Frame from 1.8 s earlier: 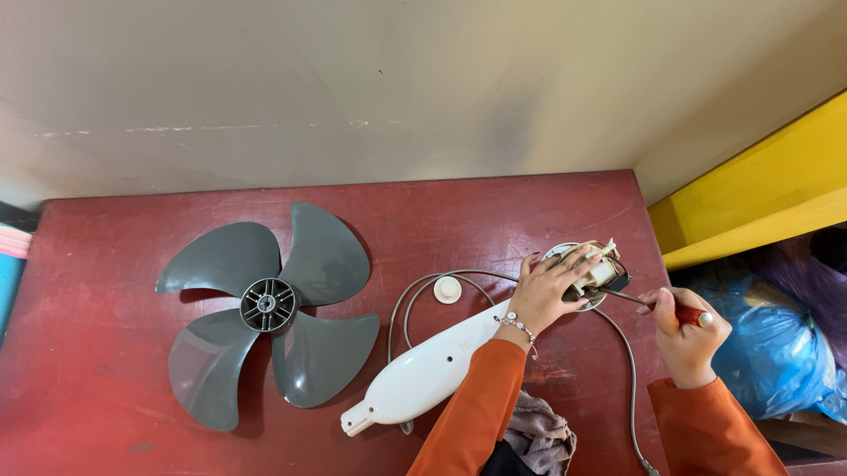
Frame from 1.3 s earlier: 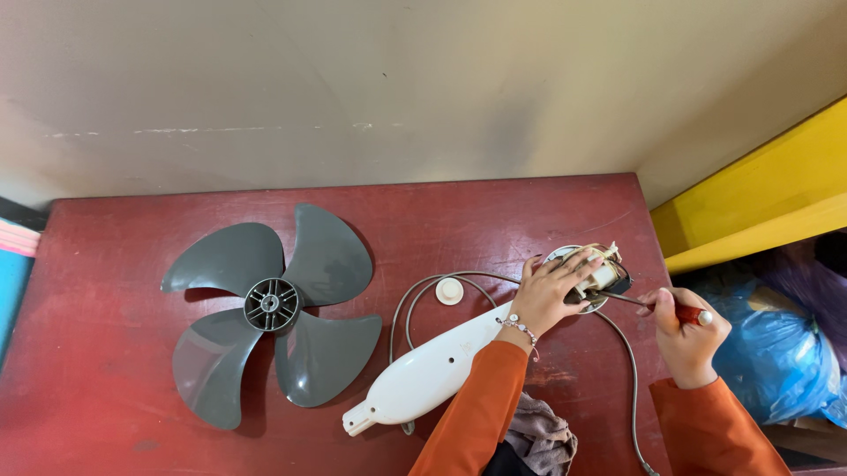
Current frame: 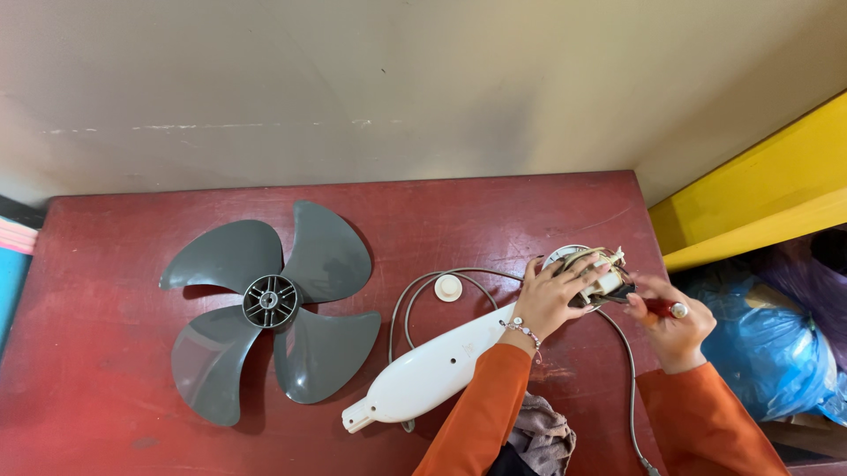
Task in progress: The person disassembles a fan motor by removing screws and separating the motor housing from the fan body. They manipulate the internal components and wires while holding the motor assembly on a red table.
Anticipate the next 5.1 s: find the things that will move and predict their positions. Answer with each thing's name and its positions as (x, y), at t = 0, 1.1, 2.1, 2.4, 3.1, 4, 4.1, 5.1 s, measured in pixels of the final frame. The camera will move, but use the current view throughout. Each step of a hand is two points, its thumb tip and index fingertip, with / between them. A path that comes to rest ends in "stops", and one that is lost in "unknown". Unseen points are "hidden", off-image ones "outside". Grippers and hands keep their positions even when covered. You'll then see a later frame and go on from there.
red-handled screwdriver: (642, 304) (637, 292) (639, 295) (637, 289) (639, 287) (641, 289) stops
right hand: (624, 293)/(644, 281) (636, 275)/(665, 289) (647, 297)/(661, 282) (640, 288)/(664, 274) (651, 281)/(655, 256) (651, 291)/(646, 271) (655, 295)/(651, 269) (648, 282)/(649, 264)

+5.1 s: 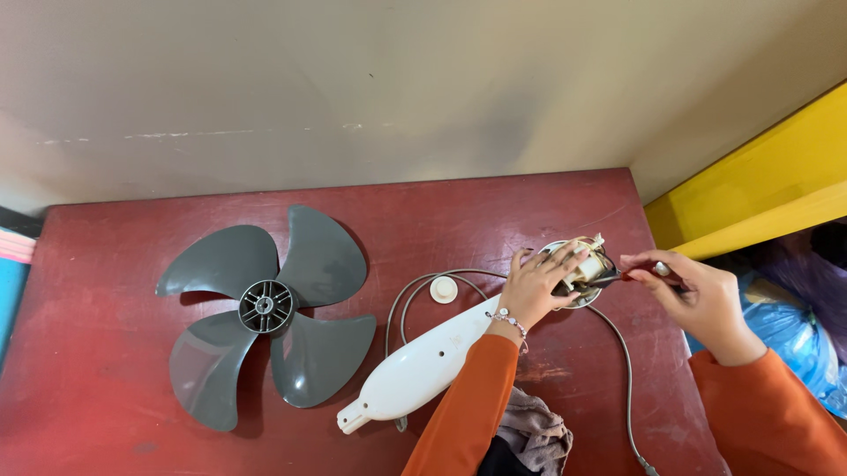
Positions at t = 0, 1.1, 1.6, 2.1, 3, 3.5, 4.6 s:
red-handled screwdriver: (627, 275) (659, 308) (658, 331) (658, 331) (658, 331) (658, 331) (709, 325)
white fan body with motor: (467, 338) (469, 336) (472, 341) (478, 353) (490, 375) (482, 361) (482, 353)
left hand: (577, 297)/(588, 250) (576, 296)/(590, 251) (586, 318)/(601, 269) (551, 354)/(543, 289) (538, 369)/(541, 342) (530, 353)/(537, 327) (563, 341)/(554, 314)
right hand: (636, 272)/(637, 255) (669, 300)/(678, 296) (597, 314)/(625, 265) (598, 334)/(621, 308) (622, 340)/(612, 340) (602, 324)/(596, 334) (664, 290)/(650, 308)

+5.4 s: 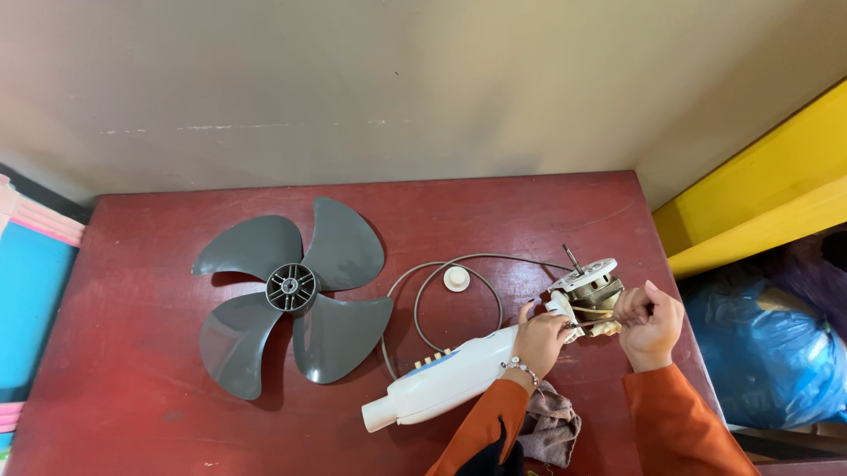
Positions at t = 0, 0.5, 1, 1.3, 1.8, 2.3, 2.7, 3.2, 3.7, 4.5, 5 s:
red-handled screwdriver: (617, 317) (610, 316) (609, 320) (603, 326) (613, 329) hidden hidden hidden (682, 316) hidden hidden
white fan body with motor: (492, 356) (493, 356) (496, 357) (495, 359) (501, 358) (498, 355) (506, 355) (507, 347) (502, 350) (496, 351) (480, 339)
left hand: (572, 330)/(569, 321) (571, 331)/(569, 324) (572, 334)/(571, 326) (568, 335)/(573, 326) (624, 353)/(626, 328) (619, 340)/(617, 345) (629, 355)/(634, 347) (636, 336)/(637, 337) (584, 348)/(584, 324) (551, 333)/(544, 305) (544, 336)/(530, 319)
right hand: (654, 286)/(648, 320) (656, 285)/(649, 319) (646, 302)/(640, 332) (634, 317)/(625, 341) (648, 315)/(633, 342) (626, 297)/(641, 336) (671, 315)/(656, 353) (641, 298)/(654, 334) (744, 313)/(722, 350) (596, 325)/(620, 305) (586, 312)/(619, 289)

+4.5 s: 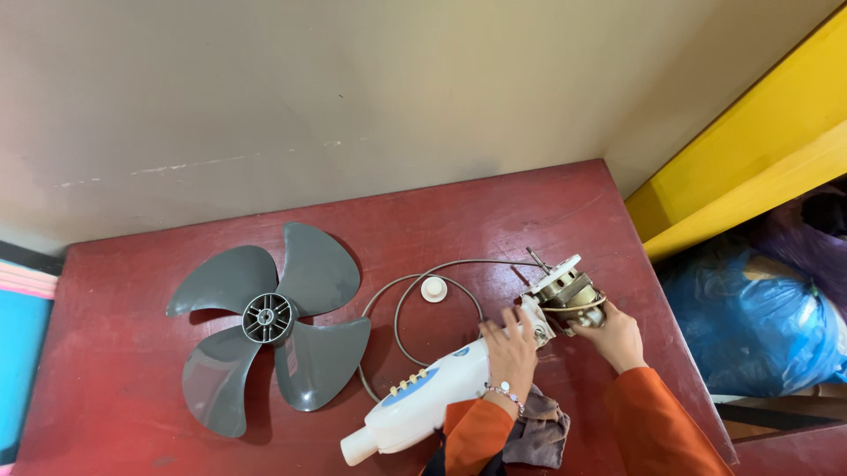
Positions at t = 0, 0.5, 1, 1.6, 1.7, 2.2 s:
white fan body with motor: (476, 362) (459, 352) (454, 352) stops
left hand: (527, 340)/(516, 312) (522, 342)/(507, 327) stops
right hand: (573, 325)/(595, 302) (560, 313)/(591, 286) (557, 312)/(595, 276) (527, 313)/(512, 300) (526, 311)/(513, 297) (505, 304)/(525, 293)

